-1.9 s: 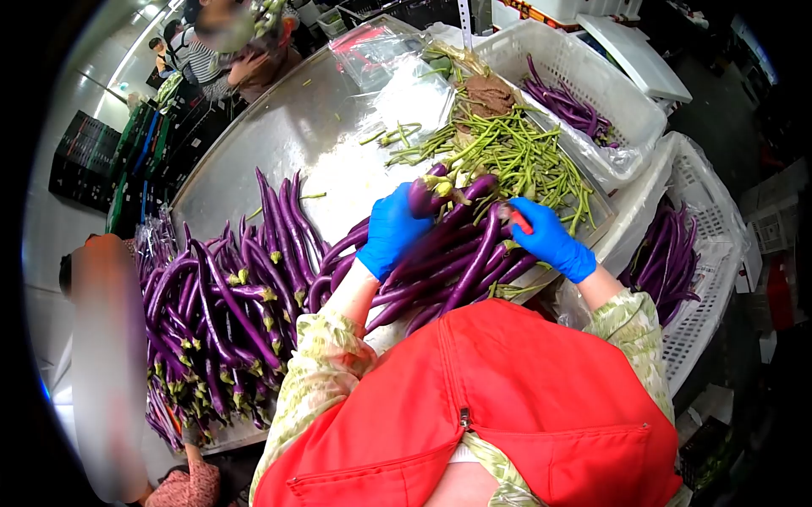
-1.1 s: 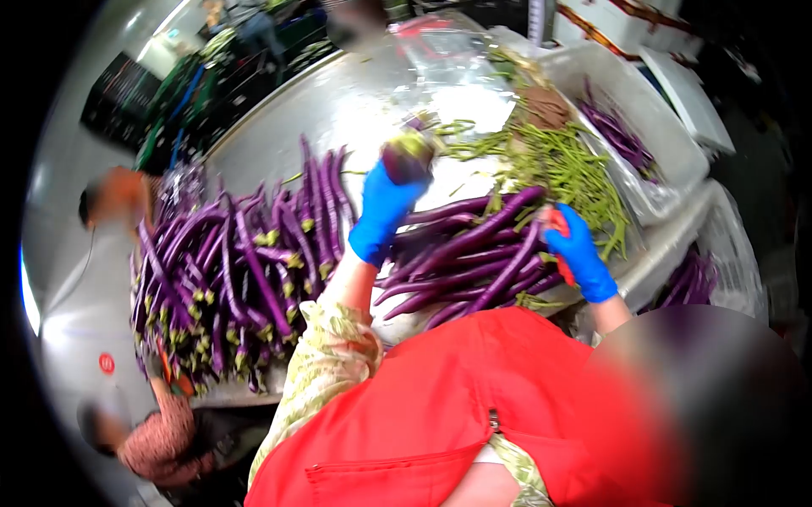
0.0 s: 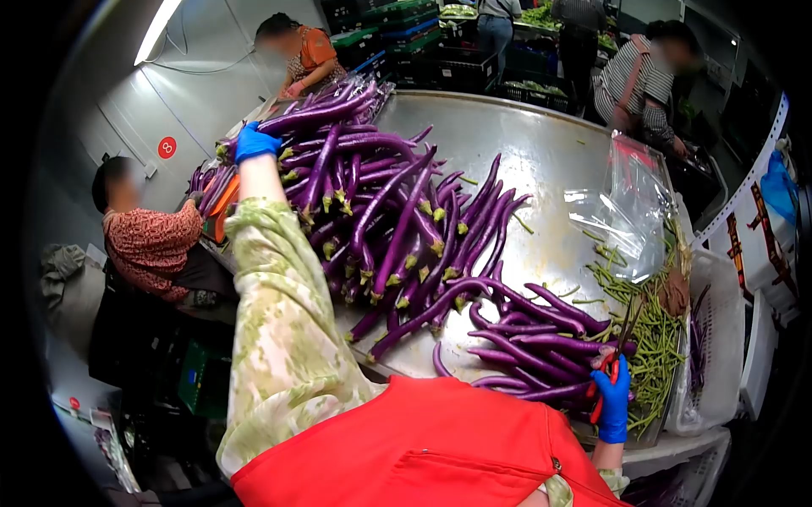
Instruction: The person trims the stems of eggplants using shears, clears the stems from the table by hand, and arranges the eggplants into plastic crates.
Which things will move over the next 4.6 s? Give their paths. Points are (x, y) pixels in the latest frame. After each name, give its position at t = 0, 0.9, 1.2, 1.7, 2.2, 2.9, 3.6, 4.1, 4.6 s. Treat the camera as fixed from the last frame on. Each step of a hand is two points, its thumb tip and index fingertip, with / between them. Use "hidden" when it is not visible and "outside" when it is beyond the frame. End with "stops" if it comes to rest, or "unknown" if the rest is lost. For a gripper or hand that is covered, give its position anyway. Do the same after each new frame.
red-handled shears: (612, 363) (598, 367) (579, 362) (557, 349) (548, 346) (542, 334) (597, 400) (625, 451) (618, 450)
left hand: (256, 115)/(264, 118) (310, 138)/(293, 113) (284, 125)/(275, 128) (272, 127)/(276, 120) (254, 135)/(270, 112) (256, 148)/(261, 125) (297, 213)/(307, 168) (570, 377)/(600, 360) (573, 372)/(595, 333)
right hand: (597, 373)/(606, 354) (582, 377)/(594, 359) (564, 374)/(576, 354) (542, 364)/(559, 343) (532, 362)/(549, 341) (528, 352)/(539, 331) (582, 415)/(598, 390) (612, 454)/(629, 441) (604, 452)/(617, 440)

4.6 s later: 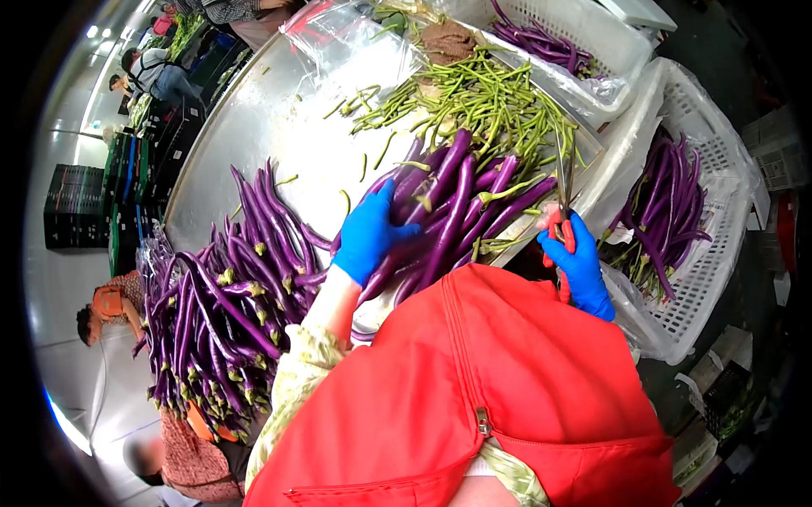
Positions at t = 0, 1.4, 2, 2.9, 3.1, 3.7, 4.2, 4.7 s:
red-handled shears: (560, 218) (509, 207) (490, 196) (500, 194) (476, 201) (457, 178) (461, 203) (475, 199)
bunch of purple eggplants: (403, 196) (383, 190) (335, 207) (380, 236) (391, 226) (343, 218) (362, 231) (372, 236)
left hand: (419, 227)/(391, 179) (387, 206)/(385, 200) (335, 243)/(346, 214) (389, 260)/(391, 236) (398, 255)/(403, 232) (339, 253)/(358, 228) (357, 264)/(380, 238) (363, 279)/(387, 251)
right hand: (546, 239)/(548, 211) (499, 229)/(498, 206) (490, 230)/(483, 195) (492, 217)/(489, 198) (467, 224)/(463, 198) (456, 207)/(446, 174) (465, 226)/(450, 200) (480, 226)/(465, 198)

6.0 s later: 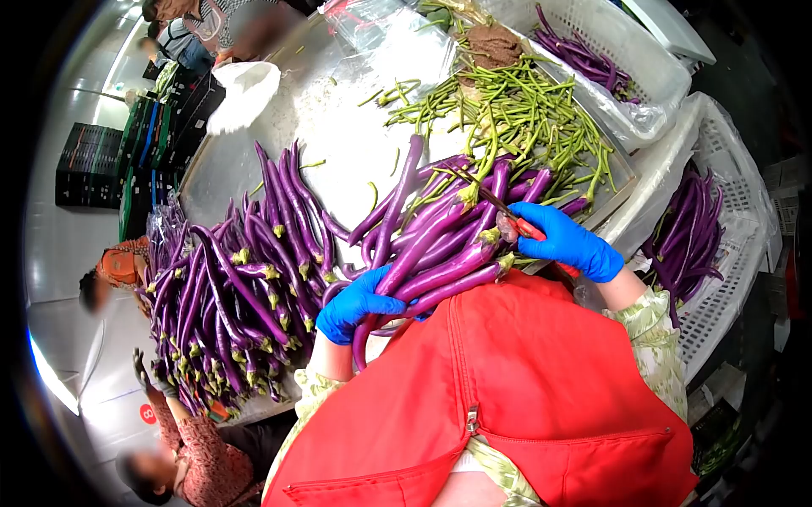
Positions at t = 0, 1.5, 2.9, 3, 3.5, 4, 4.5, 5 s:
red-handled shears: (513, 221) (511, 204) (507, 213) (506, 218) (510, 215) (499, 208) (565, 212) (575, 223)
bunch of purple eggplants: hidden hidden (364, 206) (371, 209) (389, 227) (406, 241) (434, 210) (496, 212)
left hand: (405, 312)/(423, 272) (156, 279)/(155, 266) (367, 236)/(368, 202) (374, 241)/(376, 208) (391, 257)/(397, 227) (399, 271)/(408, 239) (434, 231)/(439, 207) (496, 237)/(499, 201)
right hand: (515, 243)/(502, 228) (504, 230)/(497, 202) (511, 240)/(505, 202) (510, 246)/(502, 208) (514, 241)/(501, 206) (494, 228)/(488, 207) (553, 224)/(553, 207) (562, 233)/(564, 218)

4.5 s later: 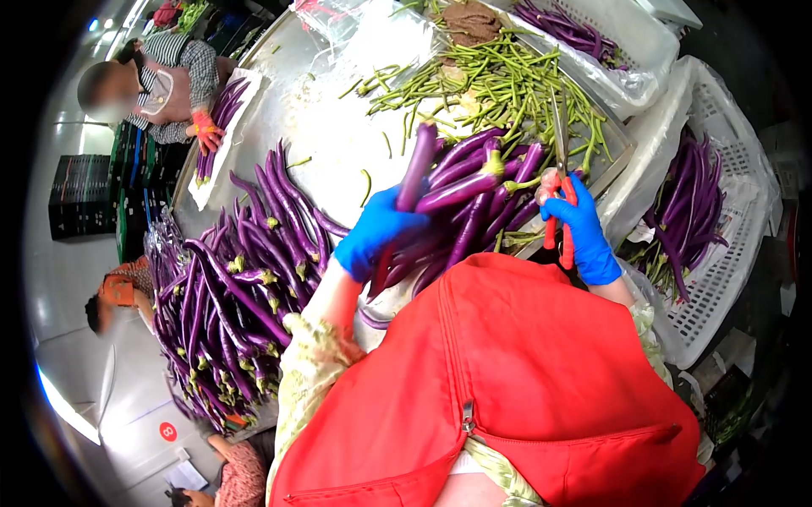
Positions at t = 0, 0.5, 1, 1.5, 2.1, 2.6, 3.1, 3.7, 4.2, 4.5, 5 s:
red-handled shears: (560, 188) (571, 197) (525, 207) (524, 195) (537, 187) (428, 196) (404, 199) (497, 173) (575, 201) (570, 198) (559, 190)
bunch of purple eggplants: (421, 198) (487, 193) (374, 224) (411, 235) (414, 234) (354, 266) (176, 341) hidden hidden hidden hidden
bunch of purple eggplants: hidden hidden hidden hidden hidden hidden hidden hidden (429, 164) (466, 132) (457, 143)
left hand: (424, 219)/(427, 194) (489, 219)/(489, 181) (396, 260)/(393, 221) (406, 260)/(427, 229) (409, 262)/(430, 233) (370, 300)/(377, 243) (162, 352)/(156, 335) (155, 316)/(158, 301) (429, 162)/(423, 153) (486, 132)/(481, 118) (473, 153)/(460, 144)
right hand: (548, 201)/(546, 183) (558, 210)/(559, 193) (530, 226)/(524, 193) (525, 220)/(511, 190) (544, 205)/(533, 176) (399, 187)/(387, 174) (397, 202)/(392, 185) (488, 189)/(482, 167) (565, 214)/(564, 195) (557, 209)/(558, 192) (549, 198)/(546, 186)

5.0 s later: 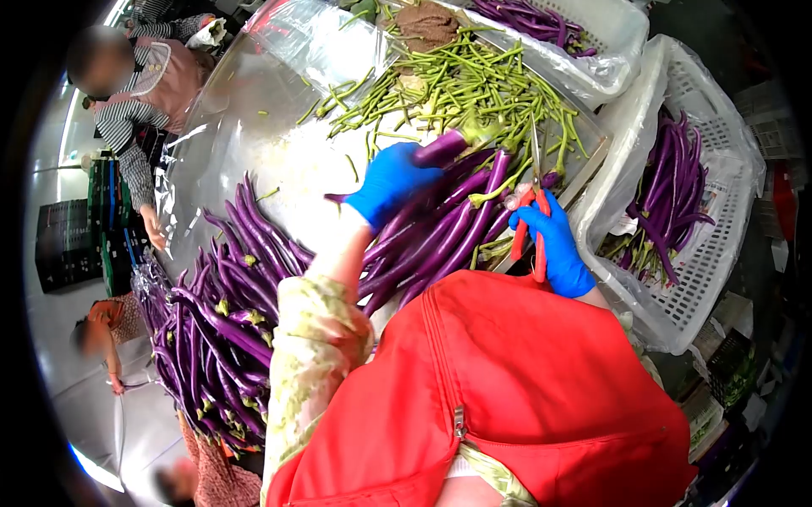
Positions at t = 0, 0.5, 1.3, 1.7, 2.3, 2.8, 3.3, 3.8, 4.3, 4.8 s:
red-handled shears: (533, 200) (529, 200) (460, 220) (468, 236) (462, 234) (420, 238) (471, 191) (419, 205) (549, 205) (534, 232)
bunch of purple eggplants: (421, 162) (371, 173) (313, 279) (322, 292) (337, 293) (337, 292) (168, 345) (159, 378) hidden hidden
left hand: (439, 172)/(425, 161) (381, 186)/(381, 166) (312, 310)/(311, 272) (320, 319)/(312, 287) (339, 322)/(344, 288) (350, 306)/(354, 286) (155, 345)/(153, 326) (153, 369)/(155, 378) (249, 264)/(252, 245) (434, 218)/(416, 182)
right hand: (523, 210)/(520, 196) (518, 223)/(514, 201) (465, 247)/(448, 212) (479, 256)/(459, 240) (474, 251)/(455, 230) (444, 251)/(415, 227) (462, 200)/(455, 183) (418, 222)/(405, 198) (534, 226)/(536, 195) (519, 255)/(519, 231)

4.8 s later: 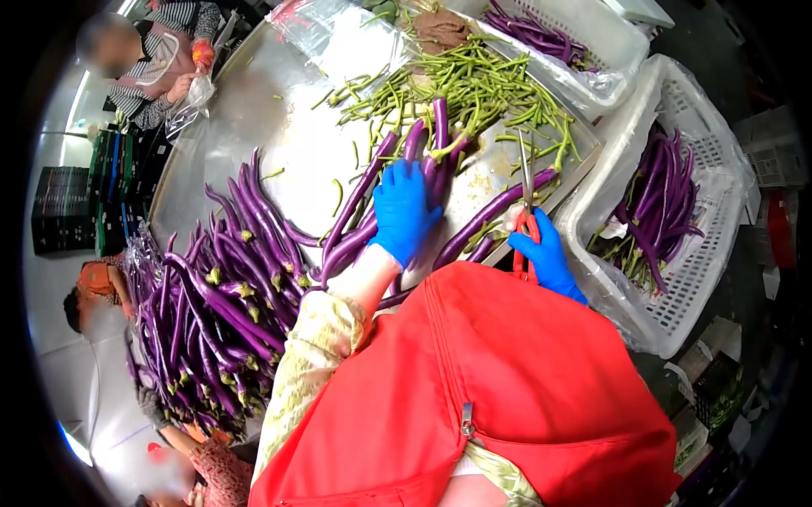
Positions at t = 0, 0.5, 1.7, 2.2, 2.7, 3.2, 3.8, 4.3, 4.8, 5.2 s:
red-handled shears: (527, 218) (516, 206) (482, 192) (465, 187) (472, 181) (478, 181) (443, 201) (461, 194) (437, 197) (458, 184)
bunch of purple eggplants: (425, 171) (437, 170) (345, 188) (353, 226) (355, 234) (354, 246) (367, 239) (276, 244) (141, 367) hidden
left hand: (432, 201)/(419, 165) (470, 154)/(436, 147) (349, 169)/(356, 154) (368, 215)/(371, 196) (373, 235)/(376, 210) (377, 243)/(380, 219) (388, 234)/(384, 226) (273, 234)/(261, 194) (129, 388)/(125, 374) (123, 354)/(121, 347)
right hand: (511, 238)/(512, 217) (504, 224)/(506, 208) (480, 214)/(475, 179) (463, 210)/(460, 173) (473, 204)/(464, 165) (483, 201)/(480, 184) (450, 222)/(439, 190) (452, 210)/(443, 182) (437, 218)/(424, 193) (449, 201)/(445, 172)

